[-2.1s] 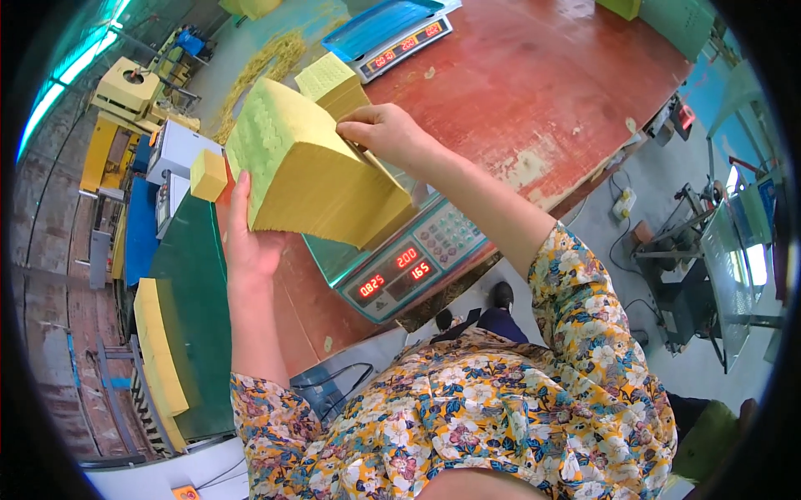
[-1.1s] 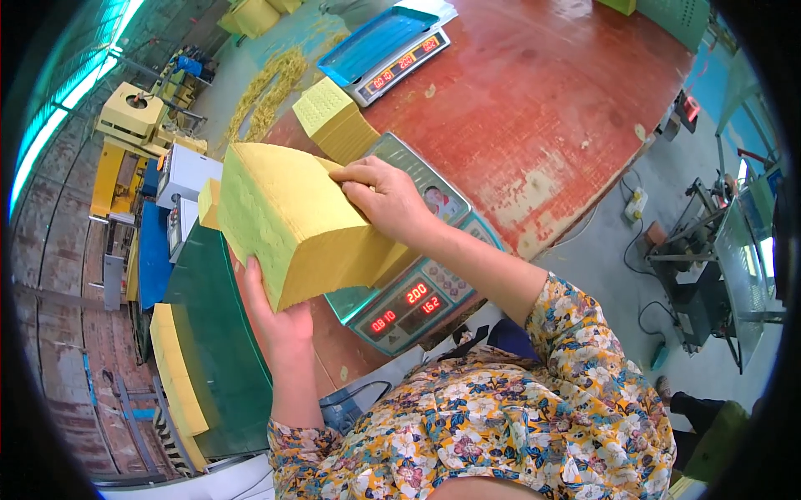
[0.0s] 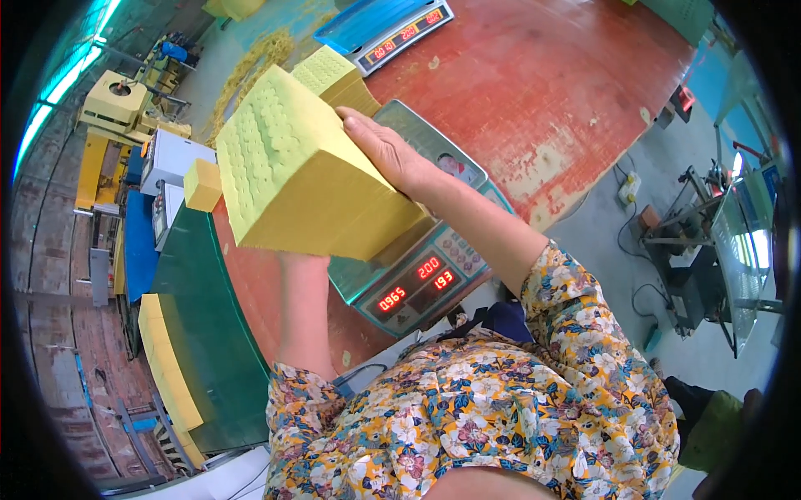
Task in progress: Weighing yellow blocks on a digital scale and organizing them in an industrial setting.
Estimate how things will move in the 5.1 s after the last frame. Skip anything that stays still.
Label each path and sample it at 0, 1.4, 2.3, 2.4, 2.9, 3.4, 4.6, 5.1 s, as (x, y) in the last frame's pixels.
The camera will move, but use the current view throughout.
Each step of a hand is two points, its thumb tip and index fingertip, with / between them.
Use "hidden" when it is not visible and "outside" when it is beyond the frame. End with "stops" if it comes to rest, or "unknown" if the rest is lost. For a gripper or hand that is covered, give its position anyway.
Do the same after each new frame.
thin bundle of yellow paper sheets: hidden hidden hidden hidden hidden hidden (314, 64) (308, 27)
left hand: (282, 197)/(296, 177) (225, 282)/(255, 247) (241, 293)/(258, 266) (244, 292)/(260, 266) (229, 286)/(235, 273) (258, 137)/(263, 135) (310, 86)/(310, 80) (210, 121)/(209, 115)
right hand: (348, 119)/(338, 114) (520, 295)/(503, 285) (517, 268)/(502, 260) (518, 258)/(503, 251) (530, 189)/(512, 184) (501, 208)/(482, 202) (377, 57)/(371, 73) (352, 32)/(343, 26)

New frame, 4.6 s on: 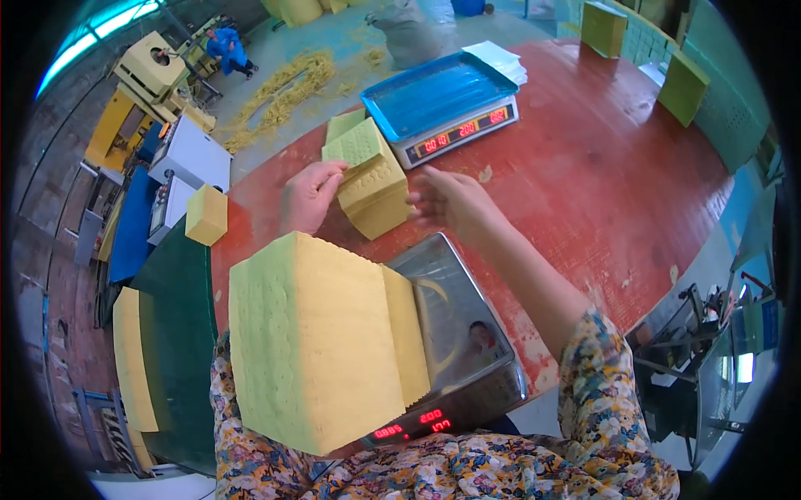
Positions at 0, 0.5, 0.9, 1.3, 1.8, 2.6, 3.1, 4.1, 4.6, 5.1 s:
thin bundle of yellow paper sheets: (354, 150) (350, 110) hidden (131, 419) (215, 418) (144, 447) (157, 457) (219, 422) (237, 412) (245, 405)
left hand: (343, 177)/(345, 168) (220, 192)/(221, 177) (62, 360)/(95, 169) (144, 355)/(181, 358) (211, 318)/(248, 335) (193, 337)/(204, 290) (190, 342)/(196, 320) (220, 307)/(234, 330) (233, 300)/(243, 322) (241, 305)/(250, 321)
right hand: (431, 172)/(417, 186) (413, 138)/(403, 121) (591, 99)/(537, 21) (301, 298)/(304, 245) (367, 362)/(368, 304) (248, 481)/(210, 457) (259, 476)/(228, 452) (306, 373)/(303, 312) (318, 362)/(315, 306) (334, 356)/(340, 308)

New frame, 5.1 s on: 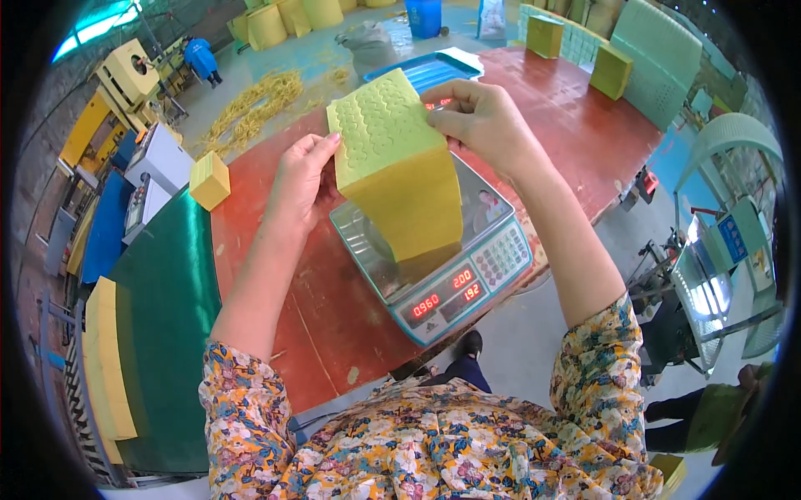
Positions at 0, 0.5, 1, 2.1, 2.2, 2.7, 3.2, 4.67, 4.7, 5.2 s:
thin bundle of yellow paper sheets: (384, 126) (378, 150) (378, 150) (378, 150) (378, 150) (389, 104) (398, 69) hidden hidden hidden
left hand: (336, 133)/(336, 150) (311, 147)/(332, 156) (285, 167)/(301, 187) (376, 171)/(375, 147) (377, 167)/(375, 147) (355, 138)/(364, 137) (375, 77)/(375, 74) (245, 261)/(260, 252) (250, 256)/(265, 247) (308, 211)/(326, 200)
right hand: (433, 117)/(428, 105) (462, 123)/(449, 115) (530, 201)/(513, 194) (520, 198)/(504, 192) (517, 197)/(501, 193) (512, 173)/(495, 171) (395, 49)/(388, 62) (466, 115)/(459, 112) (476, 123)/(469, 118) (542, 206)/(533, 193)

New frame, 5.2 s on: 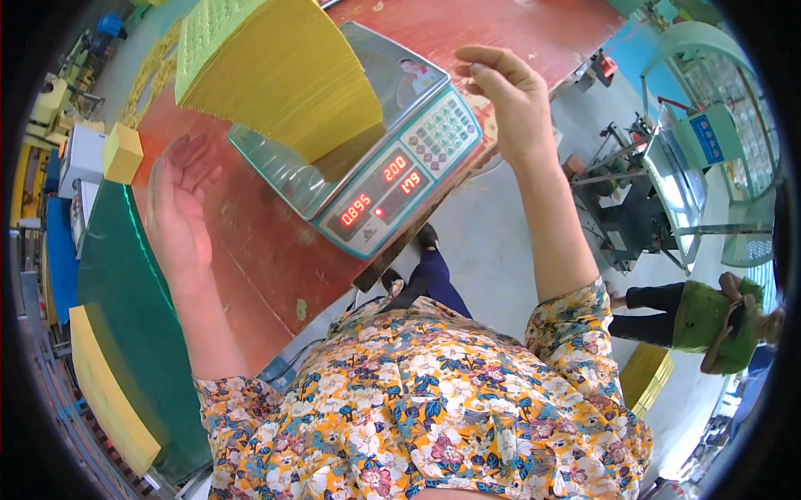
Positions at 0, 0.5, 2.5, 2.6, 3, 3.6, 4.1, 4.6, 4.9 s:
tall stack of yellow paper: (278, 75) (278, 75) (330, 38) (324, 45) (361, 44) (565, 45) (574, 20) (595, 15) (607, 14)
left hand: (160, 164)/(185, 139) (163, 123)/(200, 98) unknown
right hand: (477, 72)/(461, 58) (430, 69)/(413, 57) (394, 128)/(378, 132) (392, 126)/(372, 132) (418, 106)/(397, 117) (603, 89)/(576, 74) (592, 49)/(569, 42) (594, 56)/(586, 55) (581, 75)/(588, 80)

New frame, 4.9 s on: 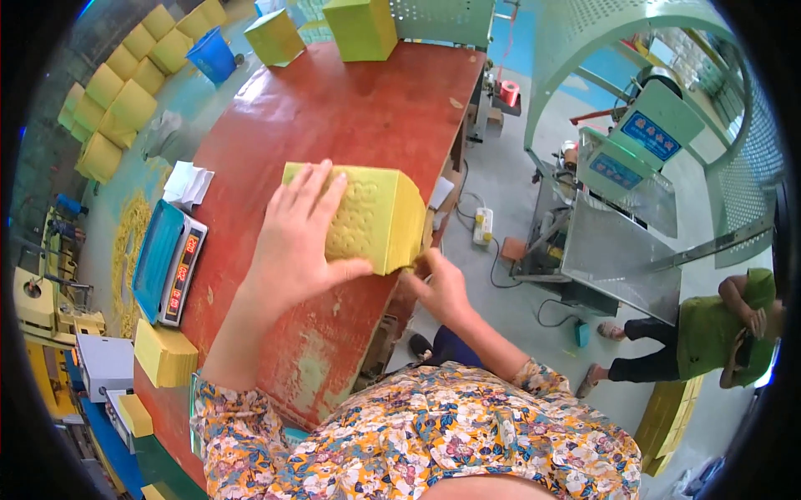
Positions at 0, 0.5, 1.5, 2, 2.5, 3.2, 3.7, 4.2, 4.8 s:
tall stack of yellow paper: (363, 217) (355, 150) (346, 39) (348, 45) stops
left hand: (355, 252)/(339, 178) (340, 172)/(347, 119) (332, 51)/(341, 12) (427, 250)/(427, 230) (462, 328)/(468, 316) (488, 433)/(492, 422) (423, 498)/(419, 492) outside outside
right hand: (404, 280)/(420, 268) (393, 207)/(408, 188) (362, 87)/(374, 78) (395, 193)/(396, 186) (394, 354)/(391, 346) (470, 414)/(467, 413) (416, 472)/(415, 467) outside outside

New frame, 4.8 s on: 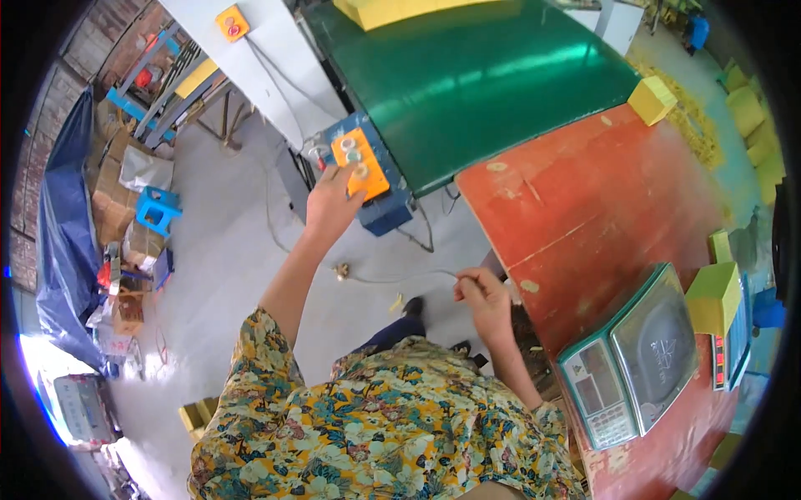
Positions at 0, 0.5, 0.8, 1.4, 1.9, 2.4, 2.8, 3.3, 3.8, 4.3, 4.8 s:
left hand: (360, 196)/(357, 172) (360, 201)/(360, 188) (364, 198)/(362, 190) (361, 187)/(363, 181) (363, 182)/(362, 177) (353, 185)/(363, 174) (366, 185)/(364, 180) (358, 185)/(357, 181) (352, 185)/(356, 175) (429, 125)/(425, 109) (646, 86)/(640, 69)
right hand: (464, 283)/(459, 279) (369, 208)/(373, 181) (366, 202)/(375, 183) (358, 199)/(369, 174) (360, 191)/(369, 177) (357, 192)/(365, 174) (358, 198)/(369, 180) (358, 208)/(369, 178) (383, 239)/(390, 204) (506, 238)/(523, 215) (553, 270)/(570, 257)

